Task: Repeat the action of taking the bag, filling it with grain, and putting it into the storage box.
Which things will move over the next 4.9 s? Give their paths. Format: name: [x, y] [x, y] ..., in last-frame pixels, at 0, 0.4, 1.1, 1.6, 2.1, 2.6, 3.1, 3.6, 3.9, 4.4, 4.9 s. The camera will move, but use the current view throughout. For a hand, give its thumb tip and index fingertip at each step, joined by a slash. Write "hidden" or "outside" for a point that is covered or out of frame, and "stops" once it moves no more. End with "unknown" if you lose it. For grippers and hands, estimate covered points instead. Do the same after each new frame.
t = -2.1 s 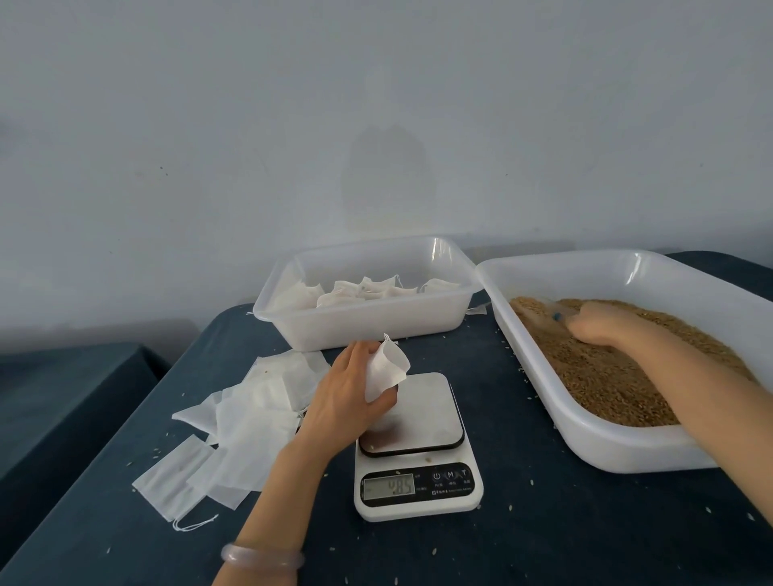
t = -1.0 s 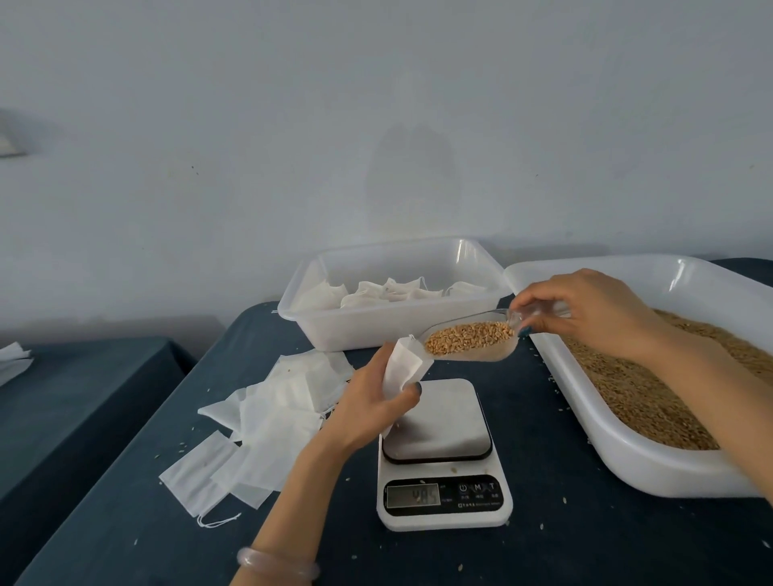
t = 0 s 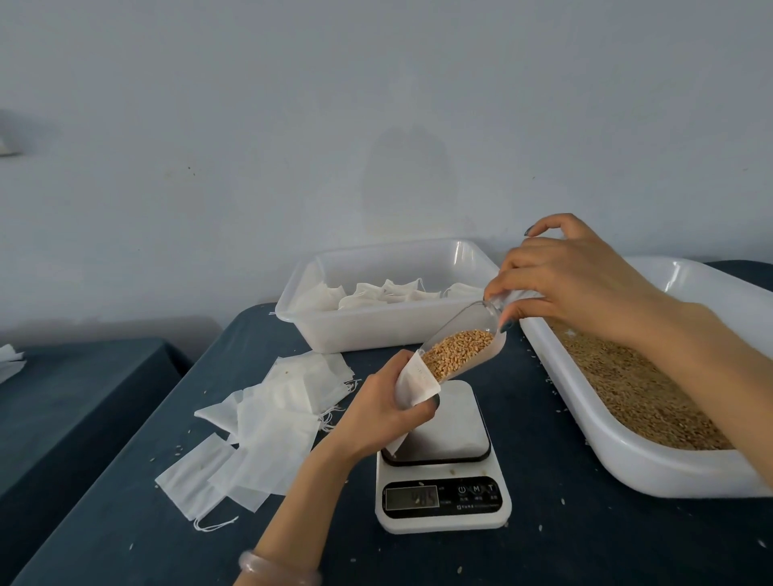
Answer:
clear plastic scoop: [486, 329] [489, 321] [511, 314] [590, 297] [619, 372] stops
white drawstring bag: [413, 388] [412, 384] [402, 379] [408, 372] [422, 409] [422, 409] [422, 409] [422, 409] [422, 413] [388, 360] [407, 334]
left hand: [441, 397]/[430, 364] [439, 392]/[431, 358] [421, 361]/[425, 367] [410, 347]/[404, 363] [401, 355]/[407, 347] [350, 353]/[360, 358] [354, 363]/[371, 370] [407, 374]/[399, 395] [401, 384]/[387, 394] [398, 320]/[387, 322] [427, 237]/[439, 229]
right hand: [500, 317]/[488, 296] [502, 307]/[494, 292] [531, 310]/[517, 306] [605, 296]/[617, 311] [591, 327]/[618, 337] [484, 361]/[495, 375] [489, 374]/[499, 389] stops

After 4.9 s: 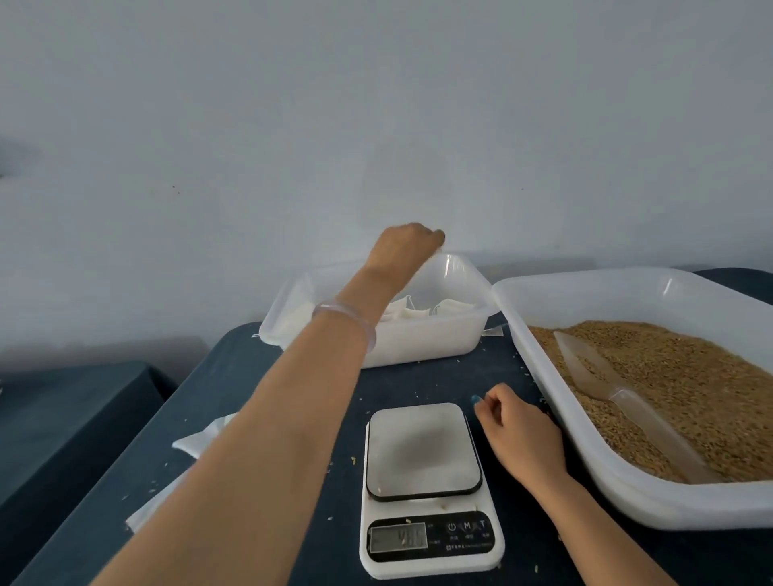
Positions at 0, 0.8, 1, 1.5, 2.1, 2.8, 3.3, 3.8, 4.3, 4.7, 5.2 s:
white drawstring bag: [392, 358] [421, 317] stops
white drawstring bag: hidden hidden [262, 463] [269, 460] [301, 394] [419, 373] [430, 376] [411, 371] [425, 383] [430, 373] [441, 386]
left hand: [413, 254]/[426, 245] [340, 337]/[328, 360] [305, 432]/[293, 423] [298, 429]/[299, 425] [268, 365]/[269, 393] [400, 369]/[400, 371] [433, 403]/[417, 393] [428, 406]/[429, 399] [413, 390]/[405, 386] [419, 393]/[411, 389] [424, 397]/[417, 392]
right hand: [476, 398]/[486, 409] [473, 399]/[485, 414] [473, 400]/[485, 413] [474, 402]/[485, 415] [474, 401]/[485, 412] [438, 408]/[432, 405] [440, 404]/[429, 402] [445, 401]/[437, 409] [442, 407]/[462, 392] [449, 415]/[429, 382] [431, 408]/[446, 406]

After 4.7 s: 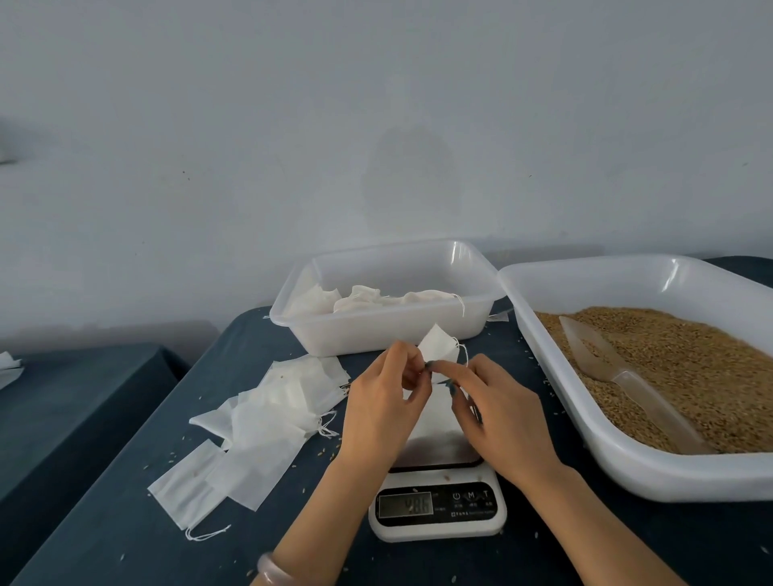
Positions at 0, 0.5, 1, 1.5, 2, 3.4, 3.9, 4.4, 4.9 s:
clear plastic scoop: [618, 373] [618, 373] [618, 373] [618, 373] [618, 373] [618, 373] [623, 379] [596, 332] [579, 346]
white drawstring bag: [437, 352] [448, 363] [444, 363] [432, 359] [418, 379] [410, 386] stops
left hand: [427, 371]/[419, 367] [431, 375]/[425, 369] [417, 365]/[411, 362] [423, 366]/[415, 366] [449, 430]/[432, 332] [427, 403]/[416, 374] stops
right hand: [455, 393]/[436, 360] [438, 385]/[452, 383] [443, 379]/[441, 382] [441, 389]/[442, 379] [443, 391]/[440, 388] [453, 374]/[444, 352] [630, 381]/[633, 364] [606, 339]/[619, 347] [584, 353]/[592, 363]

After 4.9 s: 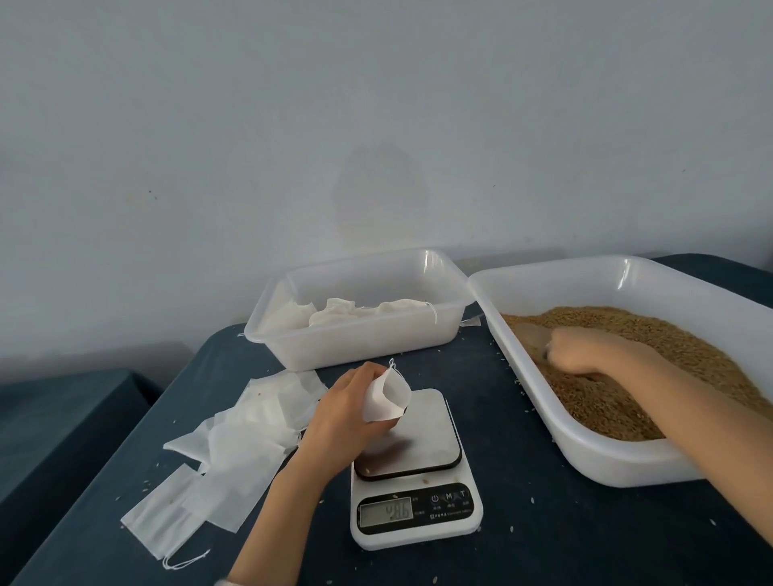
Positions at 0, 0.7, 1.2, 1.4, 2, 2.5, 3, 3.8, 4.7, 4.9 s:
clear plastic scoop: [543, 346] [527, 304] [467, 349] [463, 354] [451, 347] [450, 339] [451, 334] [547, 305] [580, 370] [580, 370]
white drawstring bag: [385, 396] [377, 387] [372, 388] [375, 391] [383, 399] [383, 399] [380, 396] [367, 389] [386, 419] [386, 419]
left hand: [402, 413]/[390, 381] [400, 395]/[392, 373] [394, 397]/[388, 369] [397, 399]/[390, 374] [409, 411]/[398, 386] [411, 407]/[404, 384] [411, 404]/[404, 386] [371, 359]/[392, 365] [361, 373]/[375, 369] [326, 350]/[351, 362]
right hand: [549, 352]/[558, 360] [528, 295]/[528, 296] [483, 360]/[459, 328] [474, 363]/[451, 331] [459, 350]/[437, 322] [456, 340]/[433, 307] [461, 333]/[439, 305] [564, 306]/[574, 326] [422, 358]/[409, 344] [445, 364]/[440, 357]

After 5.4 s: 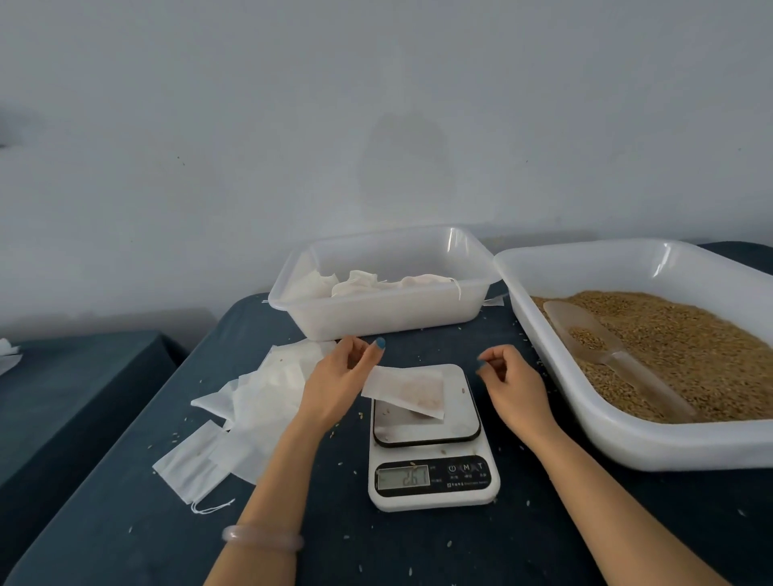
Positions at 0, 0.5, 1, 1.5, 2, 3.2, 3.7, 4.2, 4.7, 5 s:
white drawstring bag: [405, 390] [392, 390] [347, 304] [396, 276] stops
white drawstring bag: hidden hidden hidden hidden hidden [267, 404] [366, 312] [450, 348] [452, 362] [446, 369]
left hand: [379, 340]/[373, 361] [362, 377]/[356, 385] [335, 282]/[330, 275] [396, 263]/[390, 264] [379, 266]/[390, 270] [276, 382]/[284, 380] [349, 308]/[349, 306] [427, 347]/[442, 346] [460, 376]/[441, 356] [455, 380]/[433, 366]
right hand: [481, 365]/[479, 358] [481, 365]/[479, 357] [480, 365]/[476, 357] [475, 367]/[471, 360] [474, 370]/[469, 365] [474, 371]/[469, 367] [472, 365]/[469, 360] [456, 352]/[447, 366] [459, 347]/[457, 359] [447, 360]/[457, 369]

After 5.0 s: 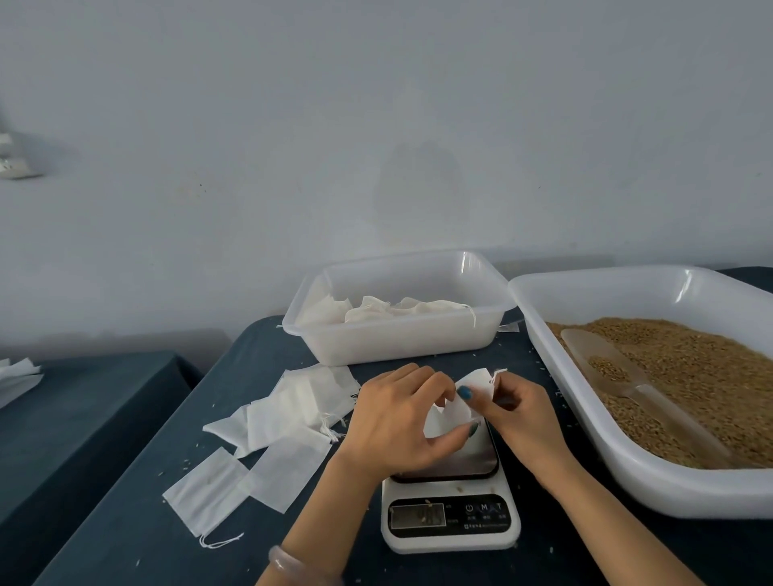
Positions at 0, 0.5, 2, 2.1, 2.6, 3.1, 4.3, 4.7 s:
white drawstring bag: [461, 401] [459, 397] [446, 372] [444, 370] [456, 372] [453, 379] [445, 407] [437, 403]
left hand: [471, 413]/[448, 397] [459, 403]/[443, 406] [440, 379]/[429, 387] [438, 377]/[428, 385] [452, 396]/[441, 362] [419, 384]/[433, 372] [462, 424]/[458, 376] [443, 419]/[439, 386]
right hand: [463, 391]/[473, 400] [459, 399]/[462, 409] [443, 415]/[453, 388] [442, 419]/[452, 392] [473, 389]/[479, 380] [456, 401]/[459, 376] [444, 424]/[438, 419] [438, 424]/[433, 409]

